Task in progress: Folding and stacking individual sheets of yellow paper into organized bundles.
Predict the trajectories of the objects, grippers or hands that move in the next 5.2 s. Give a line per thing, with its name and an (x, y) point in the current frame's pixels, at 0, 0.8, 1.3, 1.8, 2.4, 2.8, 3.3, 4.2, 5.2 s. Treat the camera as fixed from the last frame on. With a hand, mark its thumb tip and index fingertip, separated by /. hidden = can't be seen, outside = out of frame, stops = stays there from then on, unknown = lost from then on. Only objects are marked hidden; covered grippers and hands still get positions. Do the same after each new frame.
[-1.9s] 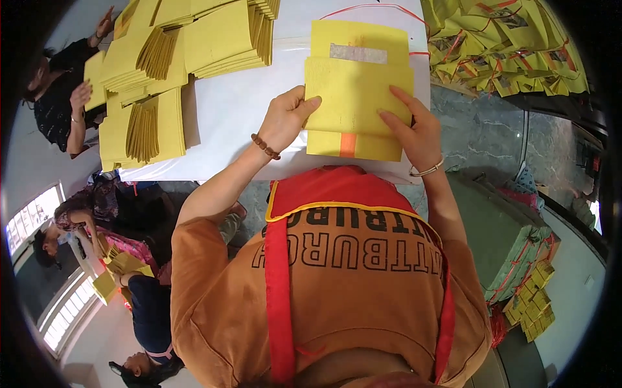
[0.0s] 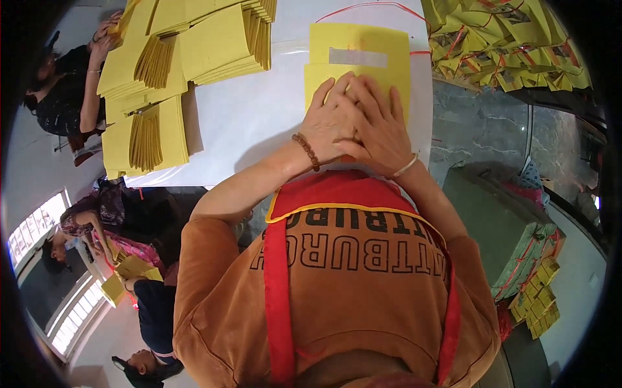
yellow paper sheet: (357, 101) (353, 102) (355, 105) (206, 42) (222, 50) (222, 44) (213, 44) stops
yellow paper sheet with silver foil square: (359, 58) (359, 58) (359, 58) (359, 58) (359, 58) (359, 58) (359, 58) (358, 107) (362, 107)
left hand: (363, 131)/(371, 93) (359, 143)/(357, 93) (359, 136)/(379, 102) (206, 59)/(215, 33) (247, 73)/(235, 46) (233, 77)/(232, 39) (328, 143)/(338, 118) (332, 124)/(329, 121) (326, 126)/(330, 113)
right hand: (339, 139)/(344, 97) (355, 127)/(369, 78) (424, 88)/(430, 55) (423, 99)/(427, 70) (375, 121)/(372, 101) (376, 126)/(374, 108) (373, 128)/(373, 111) (410, 125)/(386, 109) (387, 117)/(385, 102)

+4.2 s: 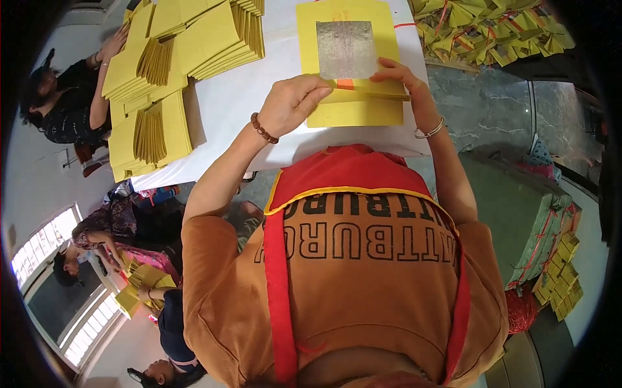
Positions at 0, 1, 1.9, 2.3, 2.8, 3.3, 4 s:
left hand: (327, 91)/(325, 91) (321, 92)/(324, 81) (312, 96)/(308, 93) (312, 71)/(306, 85) (313, 68)/(306, 76) (350, 74)/(349, 49) (356, 82)/(355, 59)
right hand: (404, 82)/(378, 74) (381, 83)/(378, 70) (388, 102)/(387, 80) (380, 80)/(384, 58) (379, 79)/(383, 57) (379, 80)/(384, 57) (346, 94)/(347, 55)

